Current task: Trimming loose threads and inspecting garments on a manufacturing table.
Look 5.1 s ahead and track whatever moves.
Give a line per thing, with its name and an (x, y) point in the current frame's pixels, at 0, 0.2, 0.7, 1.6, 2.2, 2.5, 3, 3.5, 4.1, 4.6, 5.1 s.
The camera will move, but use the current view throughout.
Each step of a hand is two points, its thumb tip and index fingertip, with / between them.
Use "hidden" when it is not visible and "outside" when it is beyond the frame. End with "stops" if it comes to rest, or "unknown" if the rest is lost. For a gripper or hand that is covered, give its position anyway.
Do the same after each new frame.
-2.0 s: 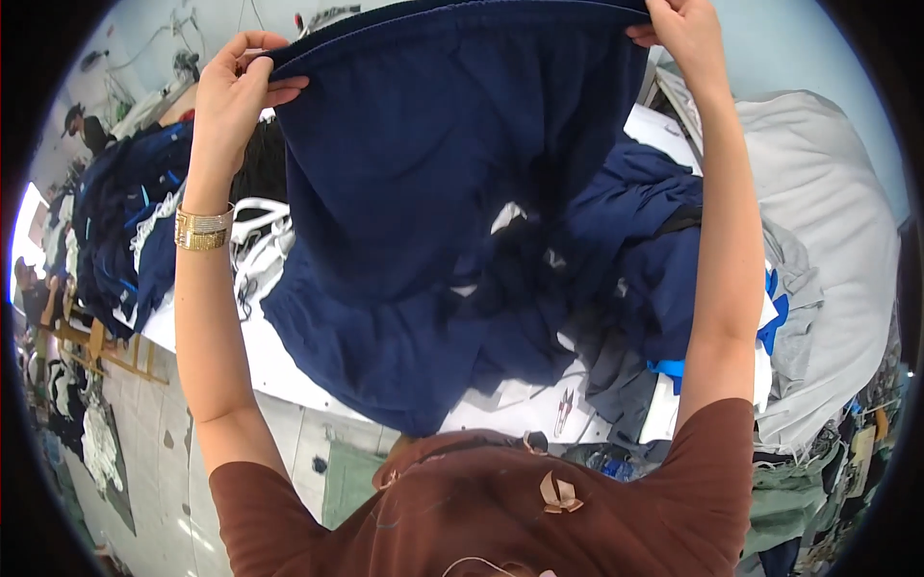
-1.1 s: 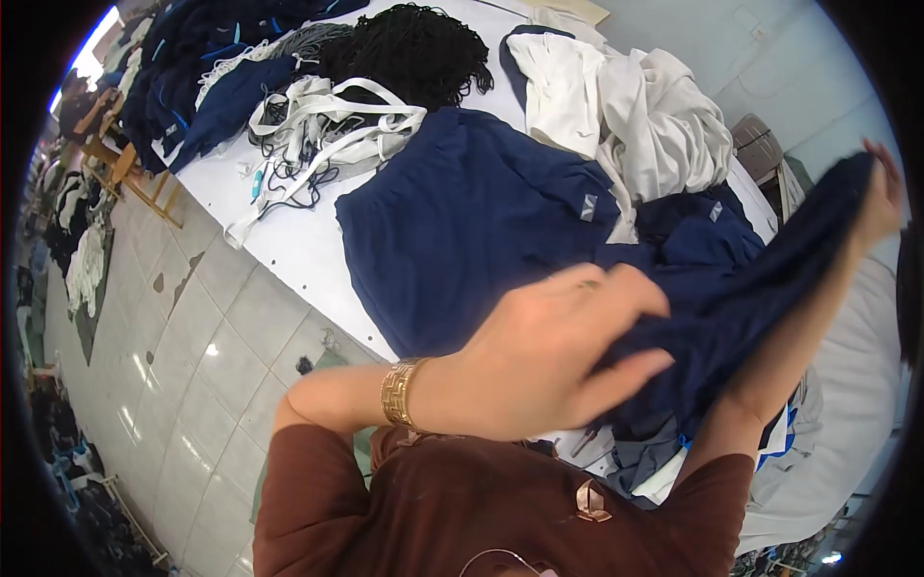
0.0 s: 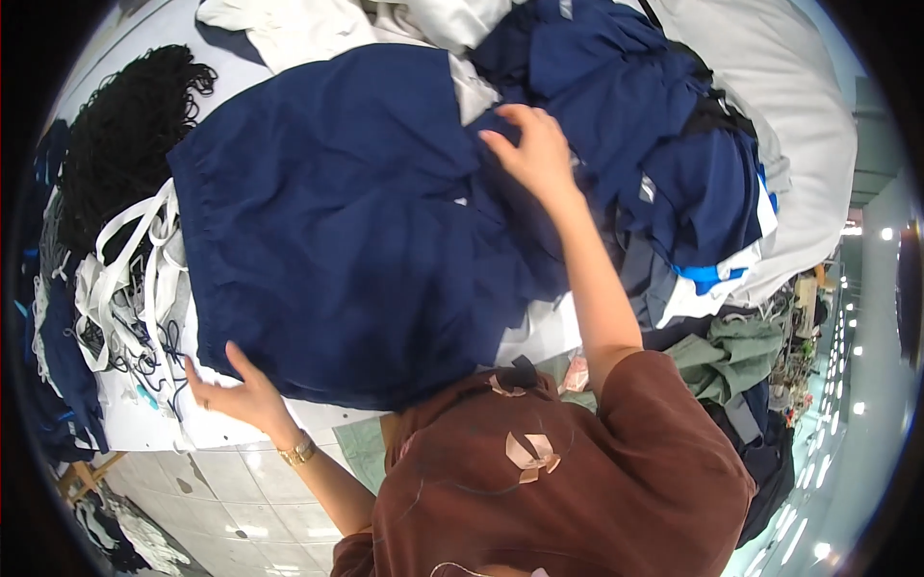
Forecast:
navy shorts: (513, 231) (513, 231) (521, 183) (490, 251) (531, 300) (497, 266) (554, 228) (581, 163) (651, 120) (330, 266) (331, 241)
left hand: (229, 343)/(188, 358) (361, 293)/(334, 277) (552, 245)/(527, 252) (420, 289)/(389, 257) (437, 301)/(396, 253) (450, 303)/(415, 265) (470, 315)/(460, 302) outside (676, 350)/(655, 362) (254, 340)/(219, 339) (238, 343)/(197, 353)
right hand: (477, 136)/(493, 117) (522, 158)/(541, 136) (557, 111)/(545, 92) (575, 224)/(575, 203) (499, 280)/(478, 274) (511, 223)/(497, 199) (657, 23)/(647, 2) unknown

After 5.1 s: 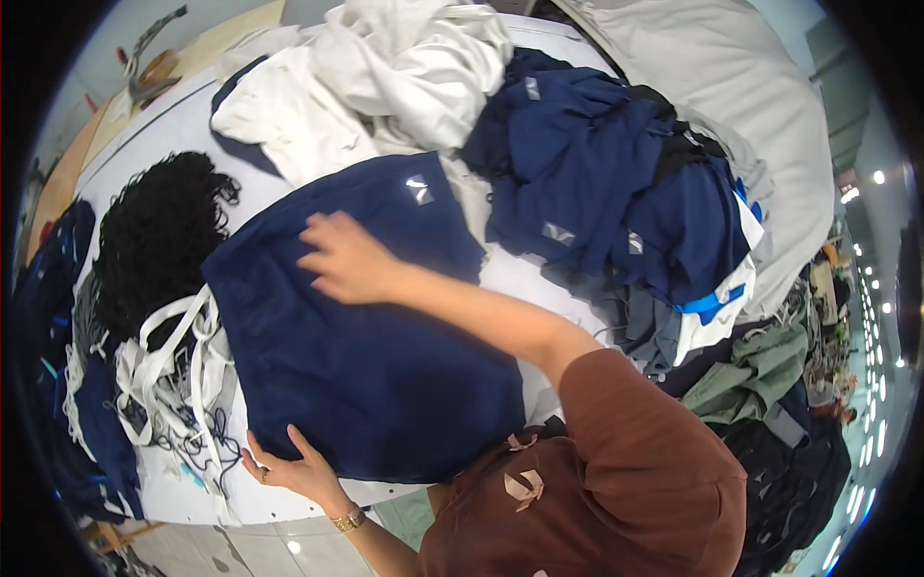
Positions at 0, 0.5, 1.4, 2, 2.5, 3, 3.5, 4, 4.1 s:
navy shorts: (368, 339) (345, 336) stops
navy shorts: (575, 188) (576, 182) (572, 274) (599, 248) (576, 296) (548, 290) (556, 304) (551, 295) (552, 293)
left hand: (285, 430)/(246, 438) (341, 423)/(294, 423) (490, 233)/(435, 247) (462, 236)/(452, 237) (430, 356)/(424, 361) (467, 383)/(482, 348) (472, 374)/(450, 329) (471, 390)/(450, 330) (467, 394)/(449, 332)
right hand: (323, 282)/(308, 259) (605, 131)/(616, 130) (574, 215)/(573, 206) (587, 130)/(592, 125) (569, 229)/(565, 225) (542, 344)/(561, 334) (595, 302)/(589, 282) (490, 341)/(485, 331) (495, 333)/(492, 326)

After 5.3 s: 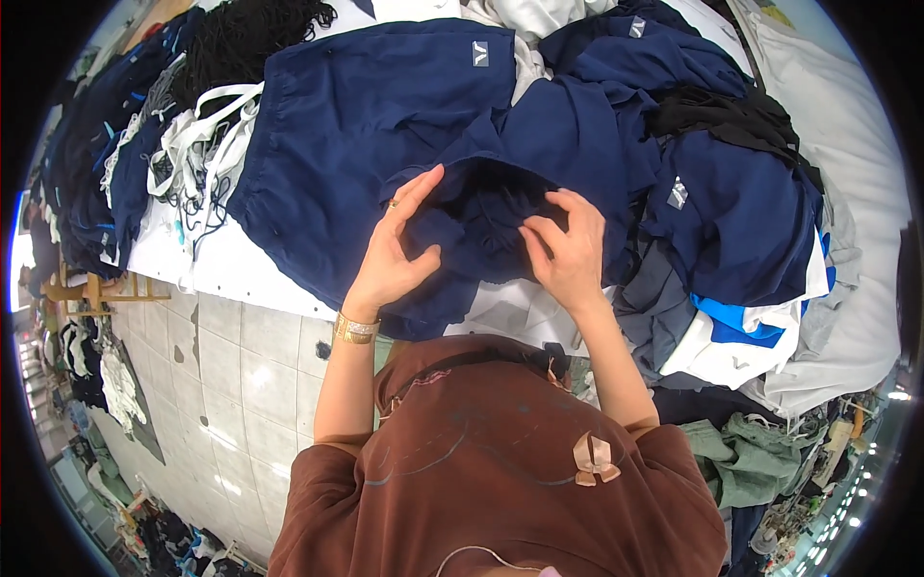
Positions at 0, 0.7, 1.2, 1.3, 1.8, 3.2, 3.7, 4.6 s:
navy shorts: (520, 166) (543, 191) (548, 185) (548, 181) (560, 173) stops
red-handled thread snips: hidden (587, 316) (580, 329) (571, 303) (536, 254) (549, 264) (511, 266) (572, 243)
left hand: (430, 247)/(445, 173) (425, 215)/(406, 202) (453, 211)/(461, 229) (455, 212)/(463, 229) (477, 219)/(468, 228) (499, 238)/(489, 219) (500, 235)/(496, 215) (492, 224)/(495, 216)
right hand: (530, 233)/(533, 219) (575, 323)/(591, 321) (562, 336)/(580, 320) (557, 313)/(572, 296) (513, 256)/(538, 254) (527, 254)/(541, 236) (529, 250)/(526, 234) (545, 231)/(555, 220)

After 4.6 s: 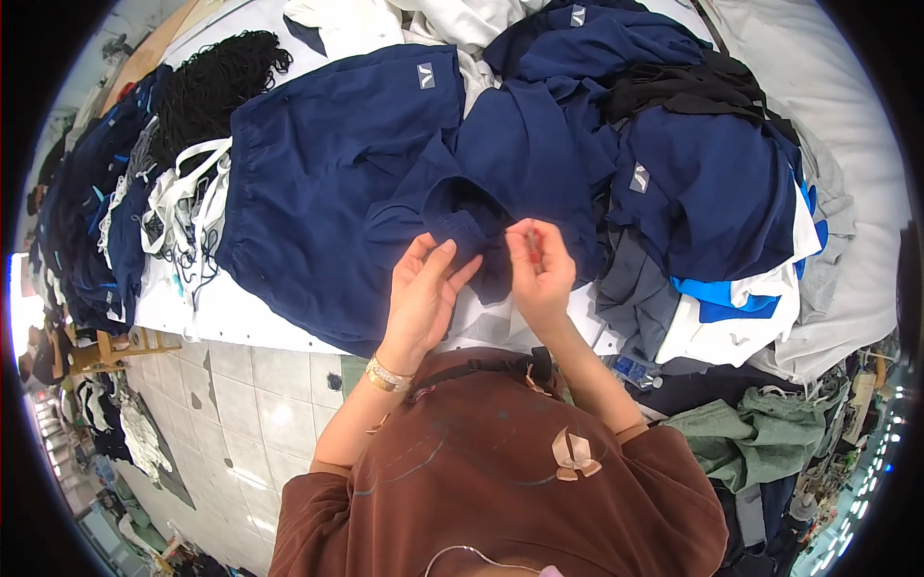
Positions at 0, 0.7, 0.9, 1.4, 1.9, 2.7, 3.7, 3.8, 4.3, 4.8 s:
red-handled thread snips: (531, 248) (498, 250) (502, 249) (504, 248) (499, 255) (498, 231) (462, 192) (465, 193) (448, 182) (484, 166)
left hand: (450, 244)/(453, 235) (451, 244)/(455, 236) (452, 242)/(454, 237) (444, 237)/(437, 246) (444, 237)/(435, 254) (420, 240)/(423, 230) (360, 233)/(336, 217) (327, 228)/(302, 216) (184, 308)/(185, 305) (154, 276)/(158, 274)
right hand: (505, 241)/(513, 228) (484, 257)/(505, 258) (489, 254)/(509, 256) (489, 257)/(510, 258) (486, 262)/(505, 262) (483, 242)/(492, 248) (444, 203)/(454, 208) (448, 200)/(458, 206) (433, 188)/(445, 195) (473, 169)/(480, 184)

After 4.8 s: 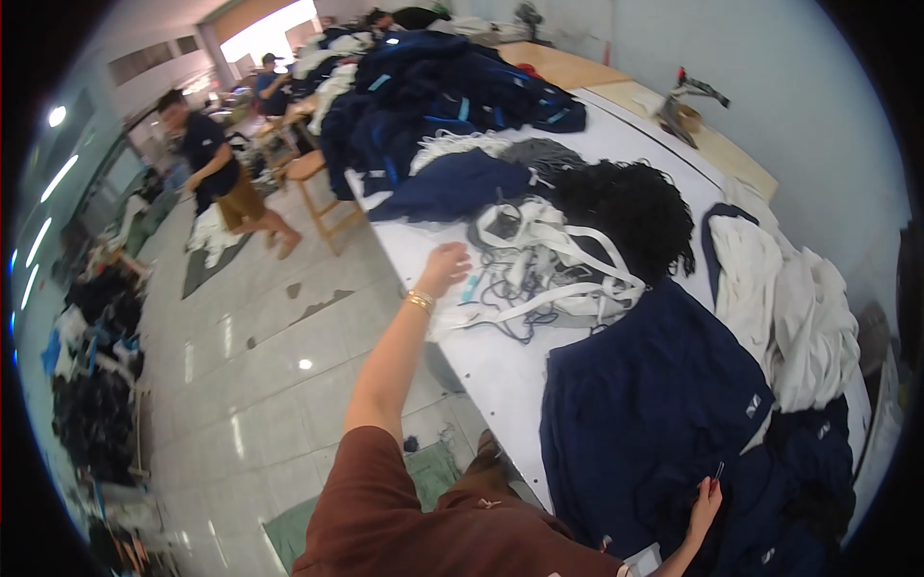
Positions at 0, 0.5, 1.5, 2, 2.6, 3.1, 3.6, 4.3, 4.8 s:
red-handled thread snips: (715, 482) (708, 519) hidden hidden hidden (712, 525) (713, 524) (714, 523) (710, 532)
navy garment with white strip: (455, 188) (453, 189) (431, 168) (399, 189) (421, 200) (418, 201) (428, 204) (424, 217) (448, 223)
left hand: (463, 247)/(461, 246) (497, 191)/(486, 181) (440, 142)/(426, 137) (393, 167)/(379, 169) (408, 174)/(420, 169) (418, 201)/(424, 195) (443, 188)/(446, 184) (437, 191)/(439, 189) (454, 205)/(454, 191)
right hand: (709, 478)/(700, 488) (703, 512)/(693, 523) (702, 508)/(699, 514) (703, 491)/(700, 498) (704, 502)/(697, 508) (702, 519)/(693, 527) (704, 510)/(701, 516) (706, 516)/(702, 521) (709, 518)/(702, 525)

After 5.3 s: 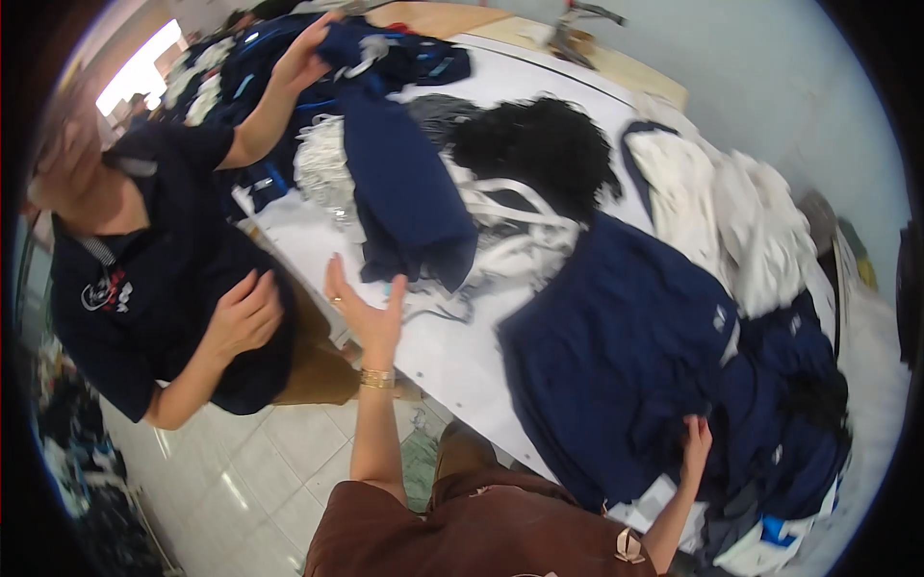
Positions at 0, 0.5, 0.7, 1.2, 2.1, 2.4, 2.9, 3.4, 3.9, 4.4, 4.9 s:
navy shorts: (729, 426) (729, 426) (729, 423) (733, 418) (730, 417) (730, 421) (715, 428) (714, 426) (731, 438) (746, 416) (681, 409)
red-handled thread snips: (702, 423) (714, 413) (720, 422) (732, 425) (713, 447) (727, 449) (675, 524) (691, 523) (712, 520) (712, 520) hidden
left hand: (399, 277)/(334, 257) (640, 409)/(637, 384) (675, 450)/(674, 419) (687, 432)/(681, 436) (685, 446)/(679, 441) (681, 446)/(680, 437) (647, 435)/(642, 428) (651, 427)/(642, 430) (684, 452)/(674, 420) (724, 320)/(701, 327) (566, 419)/(556, 413)
right hand: (695, 415)/(685, 423) (697, 406)/(682, 405) (703, 415)/(686, 413) (712, 421)/(699, 414) (695, 451)/(703, 451) (711, 453)/(714, 455) (662, 532)/(677, 524) (713, 466)/(726, 459) (785, 420)/(772, 421) (812, 415)/(820, 393) (703, 489)/(710, 461)

